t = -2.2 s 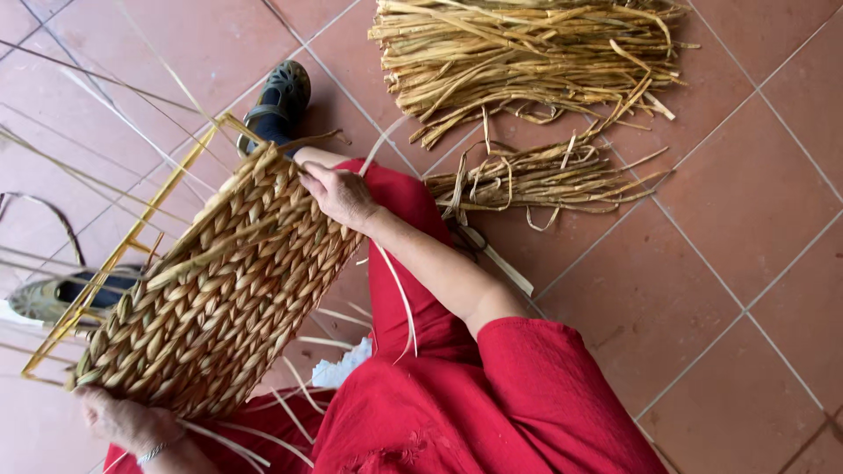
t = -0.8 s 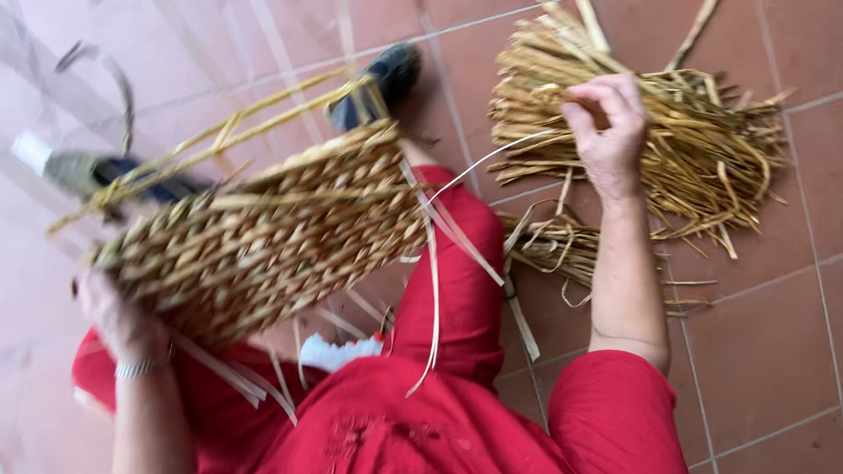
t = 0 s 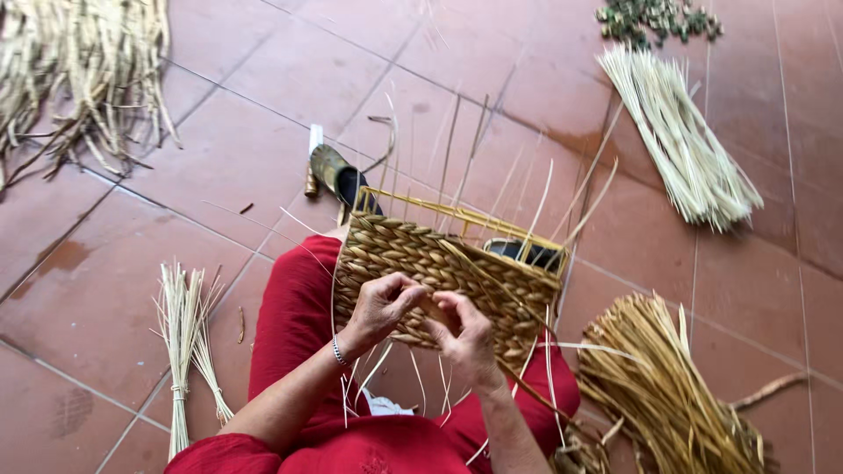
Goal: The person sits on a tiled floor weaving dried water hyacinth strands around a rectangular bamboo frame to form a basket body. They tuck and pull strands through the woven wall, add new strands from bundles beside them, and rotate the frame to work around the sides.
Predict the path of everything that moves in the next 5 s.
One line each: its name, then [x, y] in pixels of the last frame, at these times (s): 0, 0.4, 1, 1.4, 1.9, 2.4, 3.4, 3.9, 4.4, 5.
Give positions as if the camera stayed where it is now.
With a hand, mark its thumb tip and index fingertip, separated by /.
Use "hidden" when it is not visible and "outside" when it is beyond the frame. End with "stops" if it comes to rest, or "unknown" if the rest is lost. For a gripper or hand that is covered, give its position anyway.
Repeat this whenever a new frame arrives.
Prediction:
long dried water hyacinth strand: [520, 382] [529, 379] [515, 341] [507, 322] [520, 330] [554, 371] [535, 382] [599, 355] [542, 326] [523, 292]
left hand: [420, 291]/[420, 292] [415, 312]/[414, 309] [415, 326]/[410, 307] [440, 323]/[439, 329] [495, 351]/[490, 360] [498, 388]/[491, 404] [450, 417]/[444, 425] [445, 330]/[447, 326] [445, 288]/[444, 273] [440, 262]/[440, 256]
right hand: [431, 317]/[438, 297] [425, 316]/[424, 313] [459, 333]/[462, 327] [485, 330]/[475, 326] [556, 317]/[525, 304] [628, 349]/[611, 353] [616, 354]/[609, 355] [655, 387]/[645, 416] [490, 302]/[494, 298] [461, 257]/[470, 257]

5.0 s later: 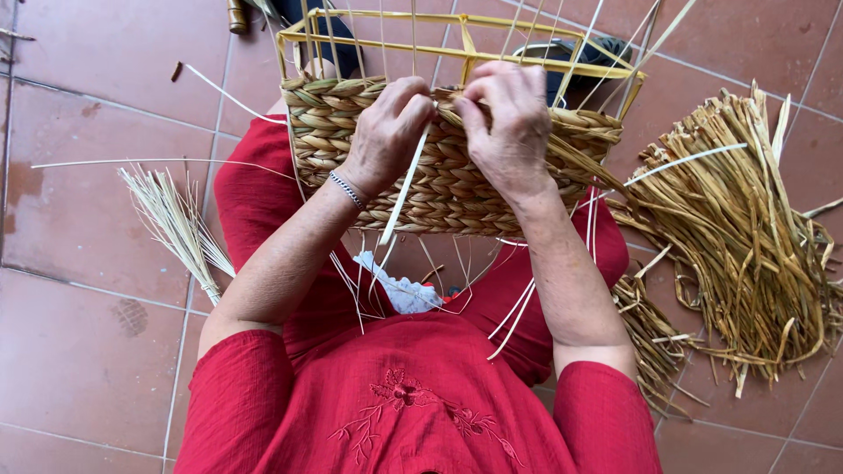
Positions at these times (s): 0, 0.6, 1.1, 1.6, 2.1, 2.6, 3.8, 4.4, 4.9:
long dried water hyacinth strand: [560, 145] [562, 144] [549, 129] hidden hidden hidden hidden hidden hidden
left hand: [430, 113]/[426, 106] [440, 79]/[433, 60] [447, 109]/[455, 85] [450, 75]/[443, 49] [451, 94]/[447, 71] [456, 99]/[449, 89] [309, 66]/[306, 77] [309, 71]/[307, 79] [308, 73]/[306, 83]
right hand: [461, 99]/[474, 99] [463, 109]/[476, 102] [503, 141]/[505, 126] [486, 70]/[485, 65] [473, 72]/[472, 67] [473, 68]/[470, 61] [499, 86]/[498, 85] [569, 119]/[547, 130] [586, 136]/[564, 146]

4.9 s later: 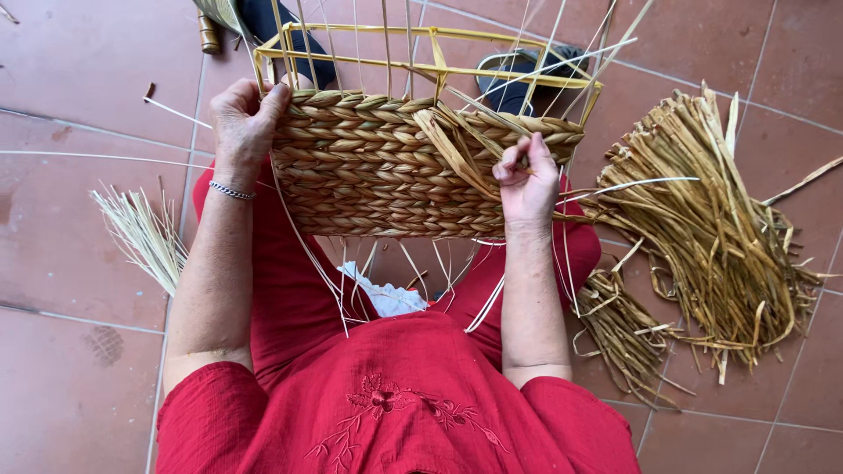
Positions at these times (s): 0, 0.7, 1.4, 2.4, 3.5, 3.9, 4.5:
woven water hyacinth basket on yellow frame: [419, 155] [413, 156] [412, 157] [406, 158] stops
left hand: [281, 86]/[279, 96] [456, 94]/[450, 91] [437, 119]/[459, 100] [439, 103]/[439, 98] [464, 141]/[463, 118] [465, 110]/[465, 99] [469, 91]/[460, 87]
right hand: [549, 134]/[529, 145] [482, 187]/[495, 177] [498, 104]/[504, 98] [468, 108]/[493, 112] [513, 98]/[512, 94] [505, 107]/[517, 95] [510, 127]/[528, 129]

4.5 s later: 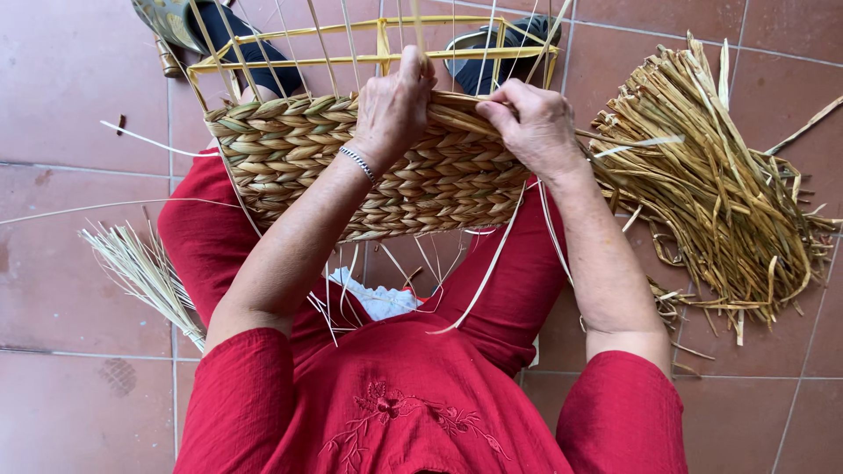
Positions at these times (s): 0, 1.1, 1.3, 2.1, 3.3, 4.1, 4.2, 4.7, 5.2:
woven water hyacinth basket on yellow frame: [371, 155] [373, 159] [374, 157] [373, 153] [370, 156] [371, 151] [370, 150] [367, 151] [384, 168]
left hand: [430, 74]/[421, 72] [445, 106]/[455, 95] [449, 110]/[459, 98] [445, 111]/[439, 104] [451, 112]/[478, 80] [465, 113]/[466, 100] [465, 122]/[464, 109] [467, 79]/[464, 59] [452, 98]/[454, 77]
right hand: [478, 106]/[497, 106] [544, 96]/[557, 100] [532, 75]/[540, 75] [458, 86]/[488, 81] [507, 100]/[510, 95] [487, 98]/[503, 90] [483, 90]/[503, 86] [535, 115]/[546, 115] [541, 178]/[550, 176]

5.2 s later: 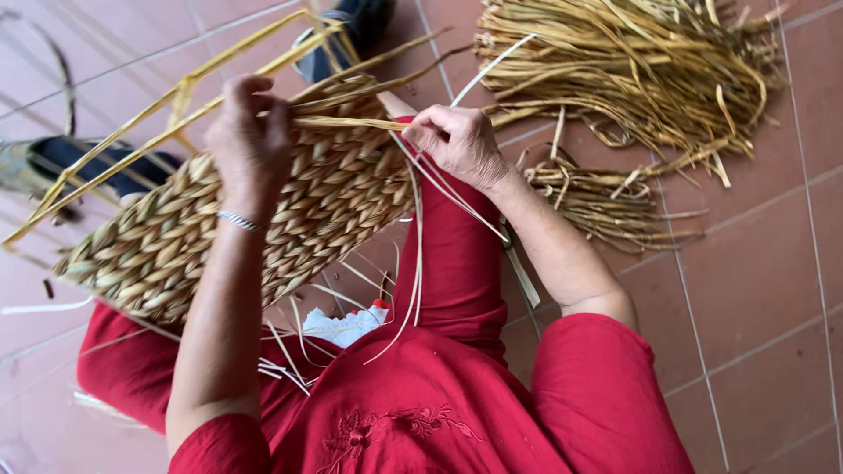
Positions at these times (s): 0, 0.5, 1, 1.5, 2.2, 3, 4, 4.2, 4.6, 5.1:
woven water hyacinth basket on yellow frame: [250, 204] [258, 206] [265, 203] [243, 193] [231, 196] [237, 198] [230, 198] [232, 196] [231, 197] [238, 199]
short dried water hyacinth strand: hidden [498, 127] [493, 118] [564, 32] [360, 71] hidden hidden hidden hidden hidden
left hand: [277, 101]/[260, 82] [263, 120]/[255, 117] [264, 130]/[257, 127] [273, 119]/[266, 106] [298, 128]/[286, 126] [286, 85]/[258, 48] [339, 89]/[314, 87] [308, 71]/[298, 54] [310, 91]/[299, 87] [308, 70]/[282, 41]
right hand: [410, 130]/[423, 121] [520, 125]/[510, 116] [483, 127]/[479, 124] [550, 35]/[559, 29] [296, 98]/[294, 87] [340, 85]/[349, 70] [362, 21]/[366, 13] [380, 20]/[381, 12] [320, 62]/[349, 46] [364, 86]/[383, 64]

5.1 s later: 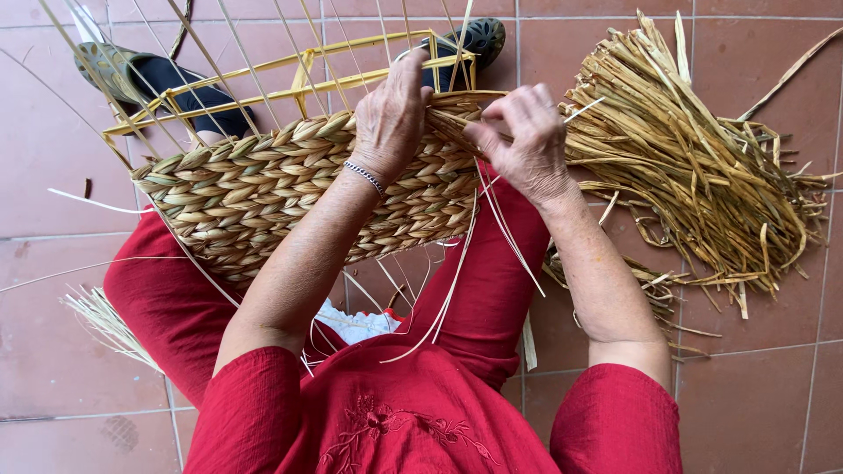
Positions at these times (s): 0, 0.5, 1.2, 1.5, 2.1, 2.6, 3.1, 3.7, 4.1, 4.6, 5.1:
left hand: [422, 91]/[414, 60] [448, 86]/[450, 86] [468, 114]/[439, 106] [440, 110]/[449, 71] [438, 100]/[433, 96] [449, 94]/[426, 22] [448, 110]/[462, 88] [442, 70]/[435, 66] [443, 67]/[435, 54] [442, 65]/[433, 53] [455, 64]/[436, 53]
right hand: [469, 125]/[494, 112] [487, 149]/[489, 126] [491, 58]/[502, 59] [503, 79]/[512, 75] [462, 97]/[488, 92] [572, 107]/[590, 103] [549, 145]/[555, 125] [470, 43]/[479, 32] [515, 59]/[522, 71] [513, 65]/[507, 45] [504, 43]/[487, 39]

